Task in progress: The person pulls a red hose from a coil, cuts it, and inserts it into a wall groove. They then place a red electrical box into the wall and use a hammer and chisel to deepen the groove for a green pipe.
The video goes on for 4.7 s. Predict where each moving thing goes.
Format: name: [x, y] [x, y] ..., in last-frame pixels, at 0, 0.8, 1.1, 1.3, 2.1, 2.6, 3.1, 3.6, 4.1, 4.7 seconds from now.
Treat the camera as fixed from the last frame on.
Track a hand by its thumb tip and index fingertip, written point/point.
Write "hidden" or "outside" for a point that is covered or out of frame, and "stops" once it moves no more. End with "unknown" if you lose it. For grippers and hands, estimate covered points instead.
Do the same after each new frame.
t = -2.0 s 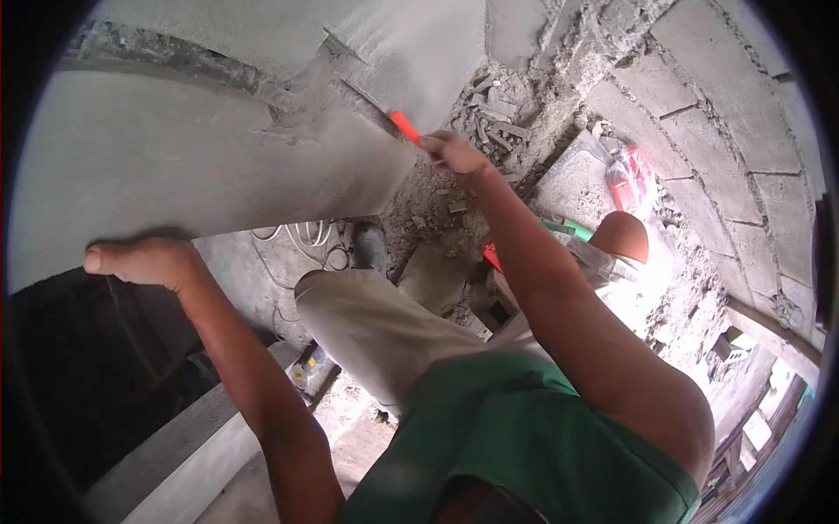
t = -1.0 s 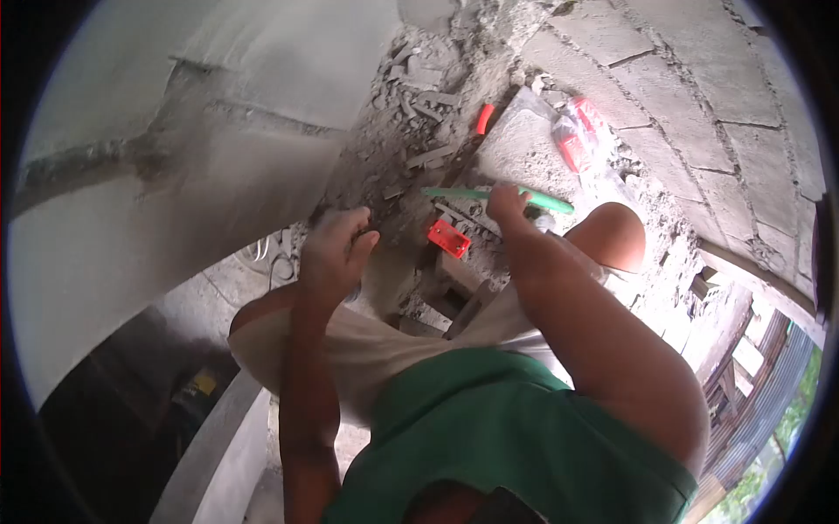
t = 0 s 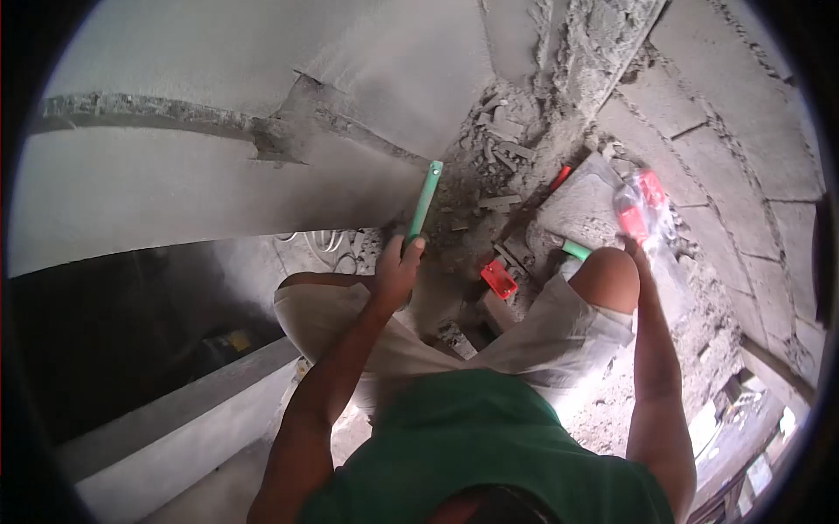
chisel with green pipe handle: [422, 210] [313, 228] [292, 232] [319, 208] [303, 196] [377, 266] [339, 197] [334, 194] [359, 195] [339, 190]
claw hammer with green handle: [568, 246] [604, 233] [631, 165] [533, 189] [411, 171] [442, 172] [465, 181] [417, 173] [458, 176] [416, 167]
left hand: [420, 240]/[414, 250] [361, 211]/[355, 215] [364, 207]/[360, 213] [363, 205]/[357, 213] [360, 197]/[359, 208] [427, 255]/[412, 244] [374, 205]/[367, 216] [372, 199]/[367, 211] [388, 210]/[379, 221] [369, 197]/[365, 209]
right hand: [615, 243]/[620, 231] [631, 242]/[642, 244] [653, 216]/[650, 224] [529, 221]/[515, 199] [399, 184]/[417, 184] [427, 186]/[437, 189] [452, 194]/[457, 209] [409, 182]/[422, 186] [443, 185]/[446, 201] [402, 179]/[422, 180]

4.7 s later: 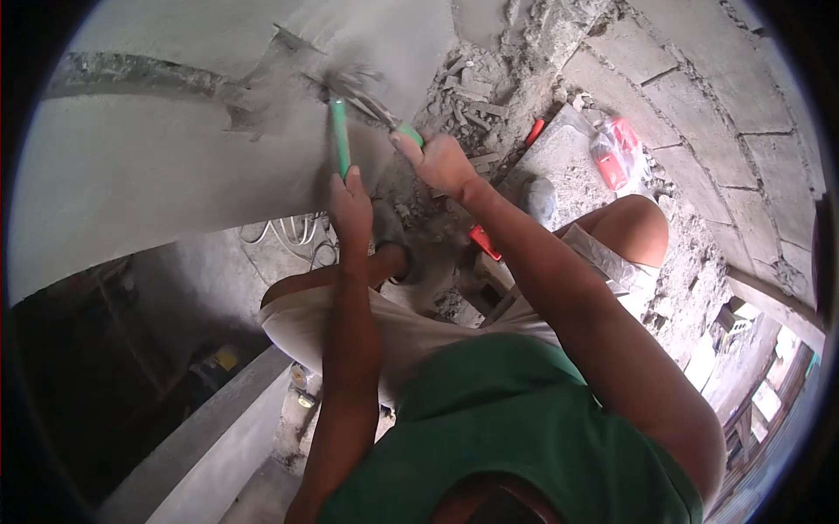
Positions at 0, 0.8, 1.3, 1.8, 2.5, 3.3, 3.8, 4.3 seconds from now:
chisel with green pipe handle: [342, 143] [375, 159] [361, 150] [363, 147] [371, 149] [360, 146] [443, 226] [464, 224]
claw hammer with green handle: [400, 128] [482, 152] [448, 145] [443, 148] [437, 144] [417, 139] [516, 142] [549, 165]
left hand: [357, 164]/[351, 180] [378, 175]/[366, 189] [363, 170]/[357, 187] [365, 165]/[359, 181] [371, 167]/[365, 183] [369, 161]/[364, 177] [431, 232]/[416, 232] [452, 236]/[441, 219]
right hand: [396, 136]/[412, 139] [482, 153]/[489, 170] [443, 150]/[442, 165] [432, 154]/[435, 163] [427, 149]/[430, 161] [410, 144]/[416, 148] [514, 146]/[535, 154] [526, 120]/[537, 126]

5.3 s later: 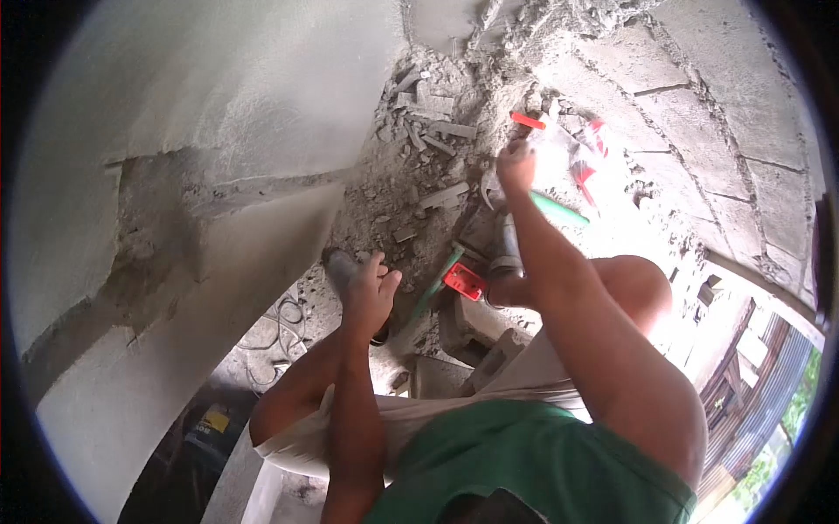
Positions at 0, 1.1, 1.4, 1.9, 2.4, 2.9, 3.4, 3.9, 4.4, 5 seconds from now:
short red hose piece: [528, 121] [300, 191] [299, 189] [301, 185] [302, 182] [305, 180] [304, 180] [301, 177] [296, 176] [316, 177]
left hand: [397, 272]/[381, 252] [313, 200]/[323, 188] [305, 193]/[318, 175] [295, 188]/[314, 168] [293, 180]/[317, 159] [294, 184]/[318, 173] [290, 176]/[316, 171] [286, 177]/[317, 172] [283, 180]/[307, 171] [307, 180]/[320, 174]
right hand: [505, 147]/[514, 141] [305, 174]/[305, 184] [304, 187]/[306, 193] [284, 178]/[302, 186] [310, 160]/[317, 169] [465, 173]/[436, 188] [479, 165]/[452, 180] [724, 226]/[702, 208] [690, 258]/[677, 250] [692, 250]/[677, 245]

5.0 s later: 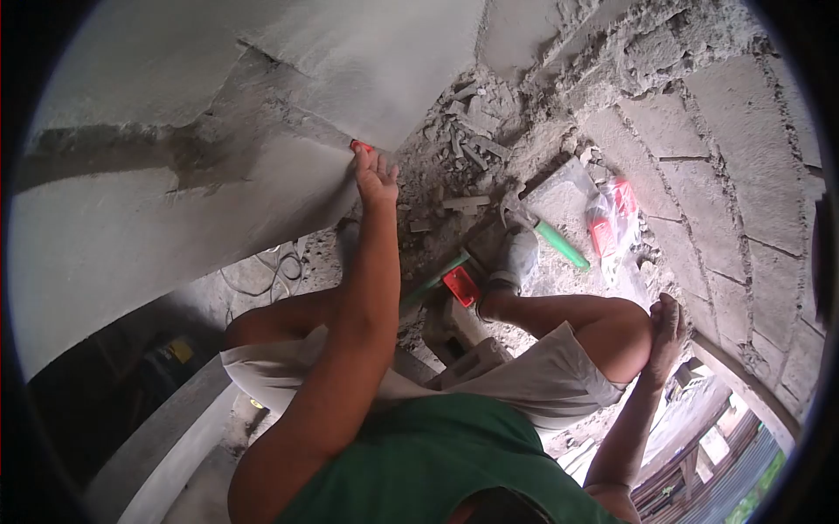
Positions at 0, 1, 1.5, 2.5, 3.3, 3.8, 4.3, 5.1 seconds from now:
short red hose piece: [362, 147] [454, 206] [485, 210] [485, 210] [485, 210] [485, 210] [492, 207] [203, 130]
chisel with green pipe handle: [437, 276] [437, 276] [448, 267] [449, 287] [594, 318] [689, 318] [714, 341] [702, 304]
left hand: [355, 145]/[365, 146] [454, 204]/[456, 212] [444, 276]/[433, 264] [466, 313]/[452, 292] unknown
right hand: [675, 298]/[663, 293] [671, 290]/[657, 288] [670, 290]/[656, 287] [468, 369]/[467, 342] [575, 371]/[568, 370] [675, 348]/[664, 330] [669, 351]/[668, 357] [654, 339]/[651, 327]

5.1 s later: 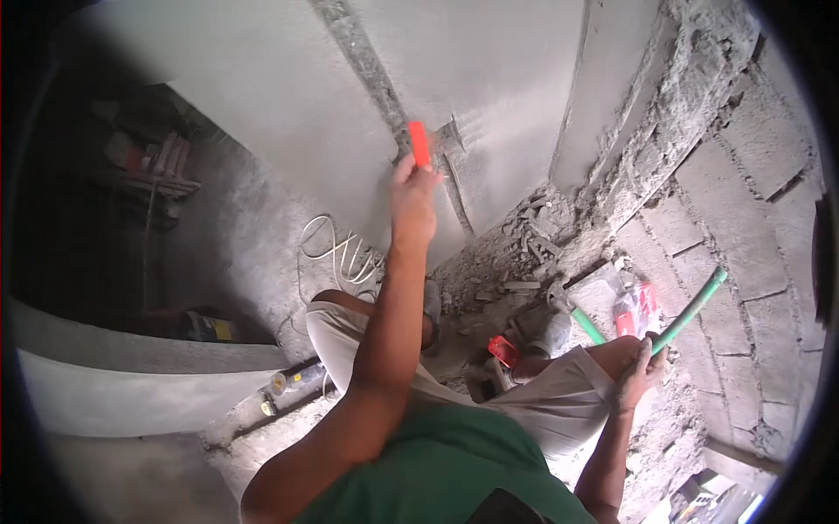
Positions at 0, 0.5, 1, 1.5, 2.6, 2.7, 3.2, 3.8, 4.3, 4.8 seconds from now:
short red hose piece: [419, 144] [400, 119] [410, 116] [408, 116] [516, 313] stops
chisel with green pipe handle: [686, 316] [685, 321] [677, 309] [673, 308] [482, 241] [469, 229] [431, 201] [411, 164] [394, 153] [395, 163]
claw hammer with green handle: [579, 317] [579, 317] [579, 317] [579, 317] [579, 317] [587, 321] [580, 301] [551, 247] [477, 212] [446, 185]
left hand: [430, 162]/[429, 146] [397, 134]/[406, 134] [396, 133]/[409, 131] [396, 135]/[408, 135] [488, 252]/[487, 258] [474, 247]/[472, 251] [427, 226]/[419, 218] [413, 191]/[406, 187] [405, 178]/[406, 191] [405, 181]/[410, 193]
right hand: [649, 339]/[647, 334] [650, 339]/[645, 341] [643, 333]/[641, 332] [641, 332]/[638, 332] [537, 286]/[542, 279] [571, 310]/[584, 303] [576, 299]/[586, 301] [554, 238]/[552, 254] [478, 202]/[479, 210] [443, 180]/[463, 185]

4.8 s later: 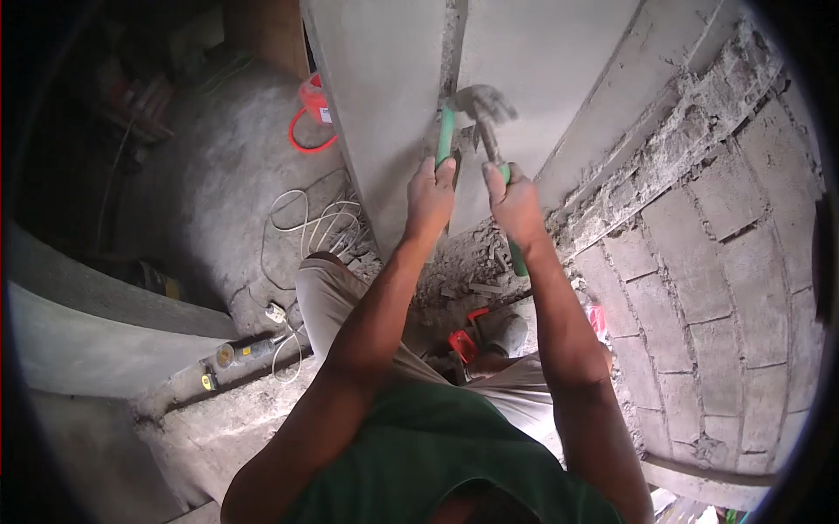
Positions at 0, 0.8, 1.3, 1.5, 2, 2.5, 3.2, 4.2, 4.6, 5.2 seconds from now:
chisel with green pipe handle: [444, 140] [445, 136] [450, 165] [451, 140] [447, 134] [448, 128] [474, 162] [452, 138] [452, 134] [455, 181]
claw hammer with green handle: [499, 166] [507, 167] [526, 226] [554, 205] [515, 175] [505, 154] [535, 155] [537, 164] [519, 146] [526, 169]
left hand: [452, 157]/[448, 170] [455, 157]/[454, 174] [451, 188]/[444, 194] [456, 161]/[448, 170] [455, 156]/[450, 167] [453, 149]/[453, 160] [474, 183]/[463, 191] [459, 160]/[454, 170] [461, 152]/[458, 167] [457, 202]/[448, 208]
right hand: [488, 164]/[497, 173] [495, 158]/[501, 167] [515, 221]/[515, 237] [544, 201]/[537, 219] [508, 166]/[512, 177] [493, 152]/[510, 161] [520, 150]/[525, 165] [523, 161]/[530, 176] [505, 143]/[514, 160] [511, 165]/[522, 174]

